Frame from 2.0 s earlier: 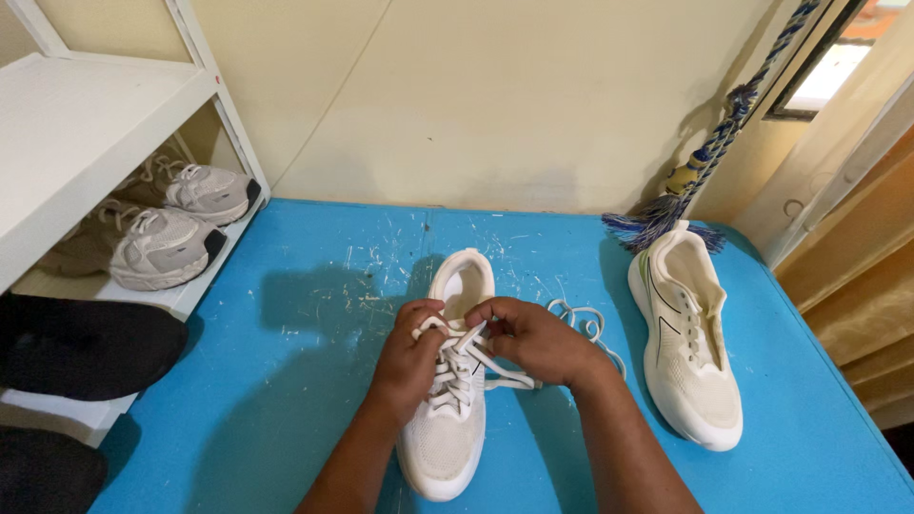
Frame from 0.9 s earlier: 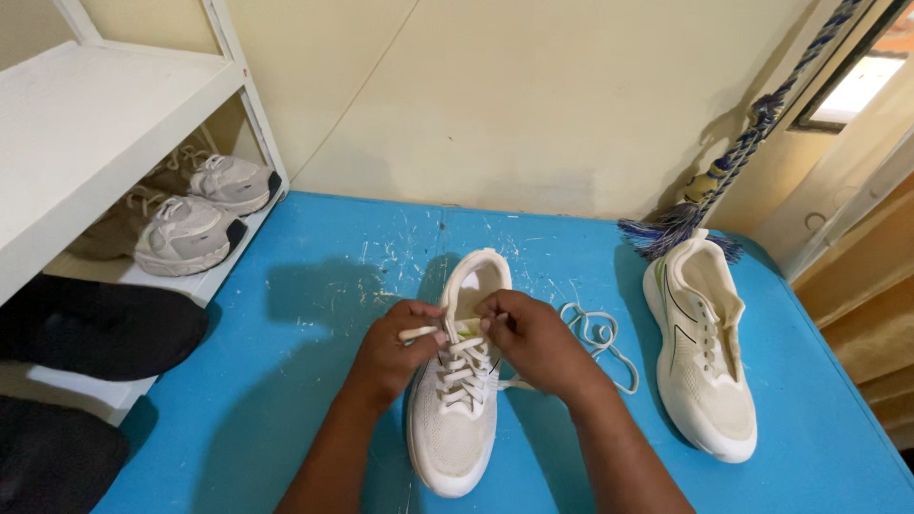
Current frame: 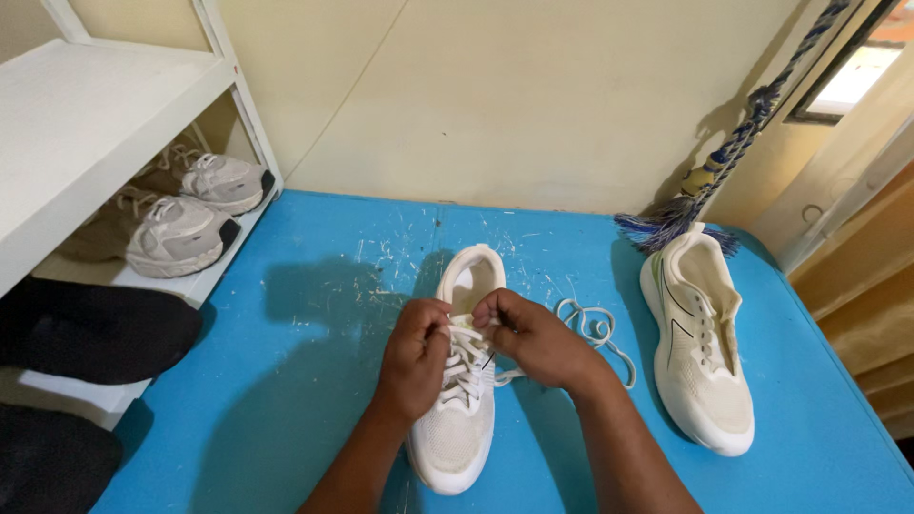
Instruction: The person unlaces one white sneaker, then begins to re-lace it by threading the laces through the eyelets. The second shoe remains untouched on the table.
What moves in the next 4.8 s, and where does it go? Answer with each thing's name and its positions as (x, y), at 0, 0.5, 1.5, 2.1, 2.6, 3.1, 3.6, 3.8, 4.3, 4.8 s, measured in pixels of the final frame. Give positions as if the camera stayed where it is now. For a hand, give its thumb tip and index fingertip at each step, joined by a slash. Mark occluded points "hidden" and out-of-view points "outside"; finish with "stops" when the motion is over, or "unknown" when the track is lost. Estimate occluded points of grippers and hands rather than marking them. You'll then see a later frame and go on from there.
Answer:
left hand: (442, 330)/(446, 321) (453, 330)/(455, 323) (486, 352)/(477, 321) (455, 337)/(459, 316) (453, 329)/(455, 323) (463, 330)/(460, 329) (469, 338)/(461, 334) (479, 352)/(474, 333) (479, 350)/(473, 330) (411, 307)/(424, 311)
right hand: (486, 332)/(477, 322) (489, 336)/(479, 317) (504, 338)/(496, 324) (501, 340)/(490, 324) stops

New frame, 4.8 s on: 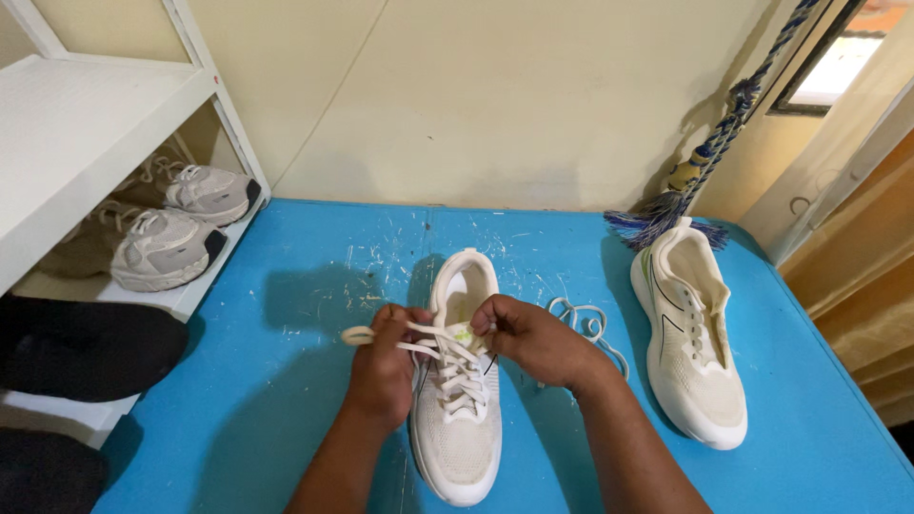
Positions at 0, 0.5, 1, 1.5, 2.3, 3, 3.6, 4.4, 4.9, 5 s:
left hand: (400, 314)/(414, 317) (418, 360)/(440, 376) (433, 352)/(444, 311) (448, 340)/(447, 334) (438, 339)/(446, 325) (439, 362)/(447, 323) (429, 342)/(448, 324) (449, 353)/(451, 326) (441, 346)/(441, 331) (438, 348)/(440, 330)
right hand: (486, 345)/(476, 331) (463, 348)/(462, 343) (464, 349)/(464, 344) (451, 337)/(465, 349) (469, 334)/(456, 330) (462, 338)/(462, 340) (470, 327)/(461, 332) (465, 336)/(462, 340) (480, 323)/(465, 329) (486, 320)/(470, 328)

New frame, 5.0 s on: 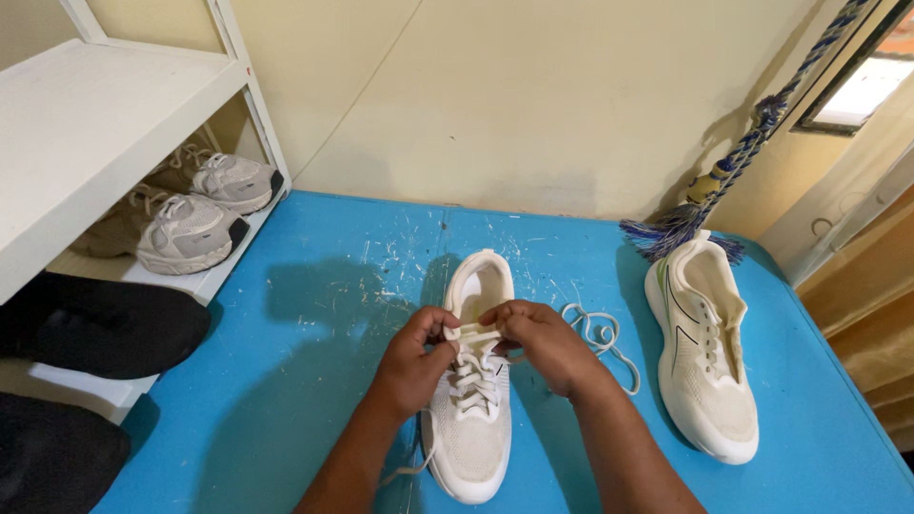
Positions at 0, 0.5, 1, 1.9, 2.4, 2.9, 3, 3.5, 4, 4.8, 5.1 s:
right hand: (505, 320)/(489, 327) (472, 332)/(471, 339) (514, 330)/(513, 338) (483, 346)/(480, 342) (485, 347)/(482, 343) (486, 339)/(483, 336) (488, 345)/(482, 334) (488, 343)/(479, 324) (484, 349)/(482, 341) (482, 343)/(478, 333) (461, 351)/(471, 334)

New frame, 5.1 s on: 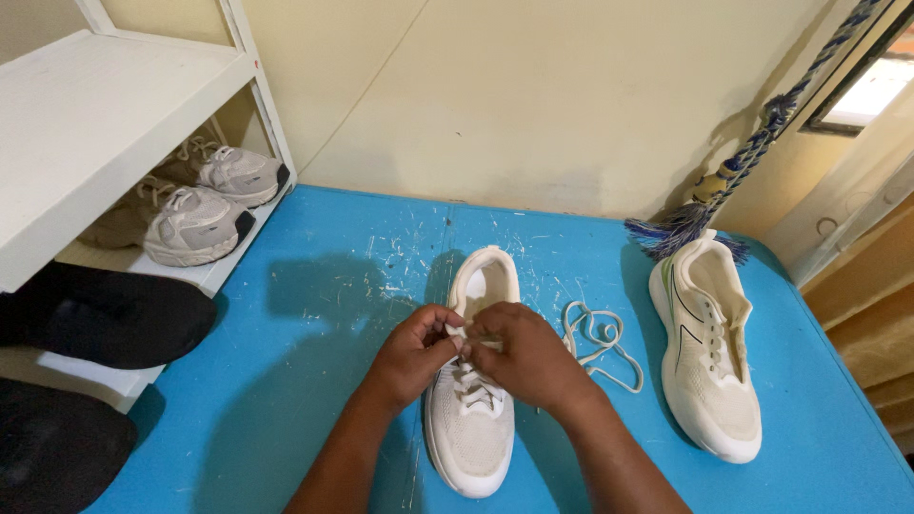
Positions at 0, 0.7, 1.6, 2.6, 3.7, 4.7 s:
white shoelace: (470, 371) (470, 368) (474, 367) (489, 359) stops
left hand: (458, 344)/(461, 327) (459, 339)/(463, 326) (461, 341)/(462, 328) (461, 341)/(464, 329) (462, 350)/(469, 351) (475, 346)/(476, 348)
right hand: (467, 347)/(477, 330) (487, 336)/(487, 330) (471, 349)/(477, 334) (524, 330)/(510, 327) (523, 349)/(509, 342) (514, 347)/(506, 342)

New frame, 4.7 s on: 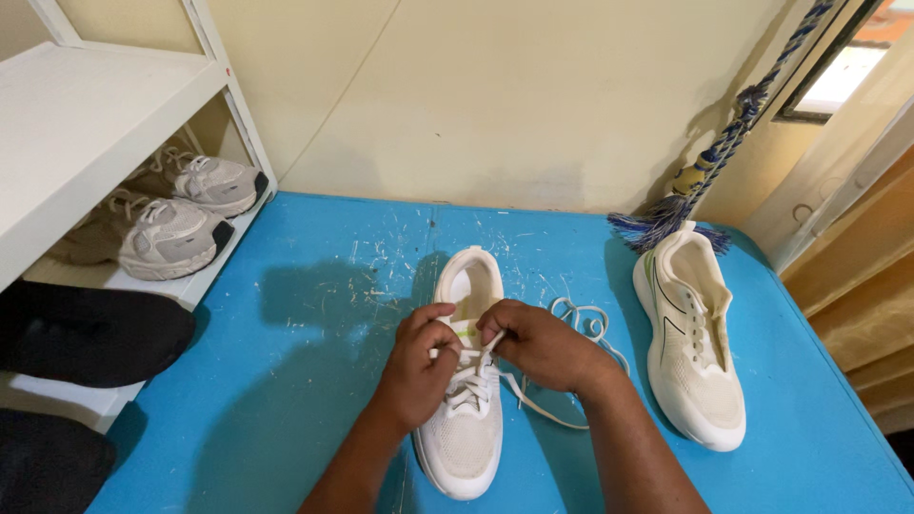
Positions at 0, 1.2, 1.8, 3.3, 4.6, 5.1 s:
left hand: (456, 346)/(457, 348) (469, 360)/(467, 349) (470, 363)/(470, 343) (471, 359)/(470, 352) (457, 353)/(455, 352) (433, 343)/(437, 351)

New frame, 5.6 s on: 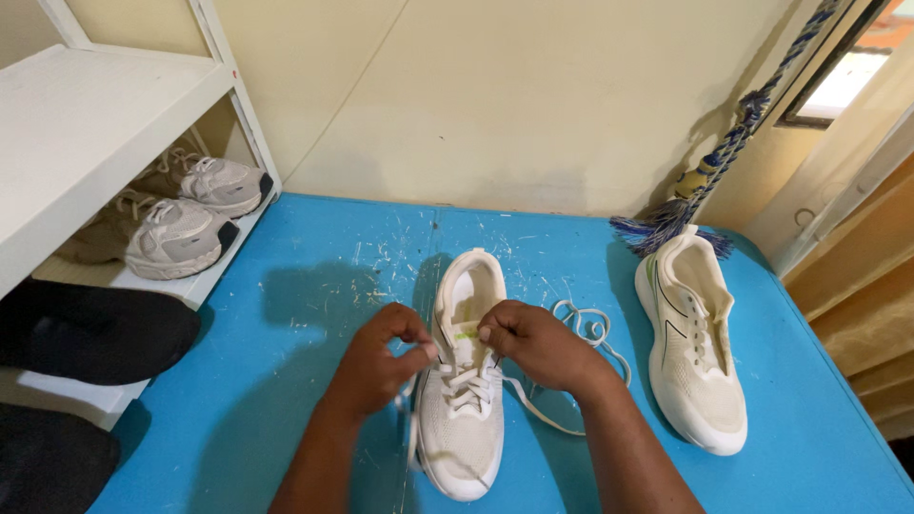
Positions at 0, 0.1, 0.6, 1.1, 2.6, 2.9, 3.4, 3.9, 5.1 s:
left hand: (431, 354)/(420, 350) (453, 372)/(447, 363) (466, 379)/(465, 373) (466, 382)/(473, 371) (468, 379)/(471, 371) (457, 364)/(458, 360) (455, 357)/(455, 354) (456, 365)/(457, 358) (450, 362)/(456, 351)
right hand: (484, 332)/(484, 338) (493, 335)/(482, 333) (488, 366)/(487, 360) (491, 368)/(494, 362) (487, 367)/(486, 356) (489, 383)/(490, 358) stops

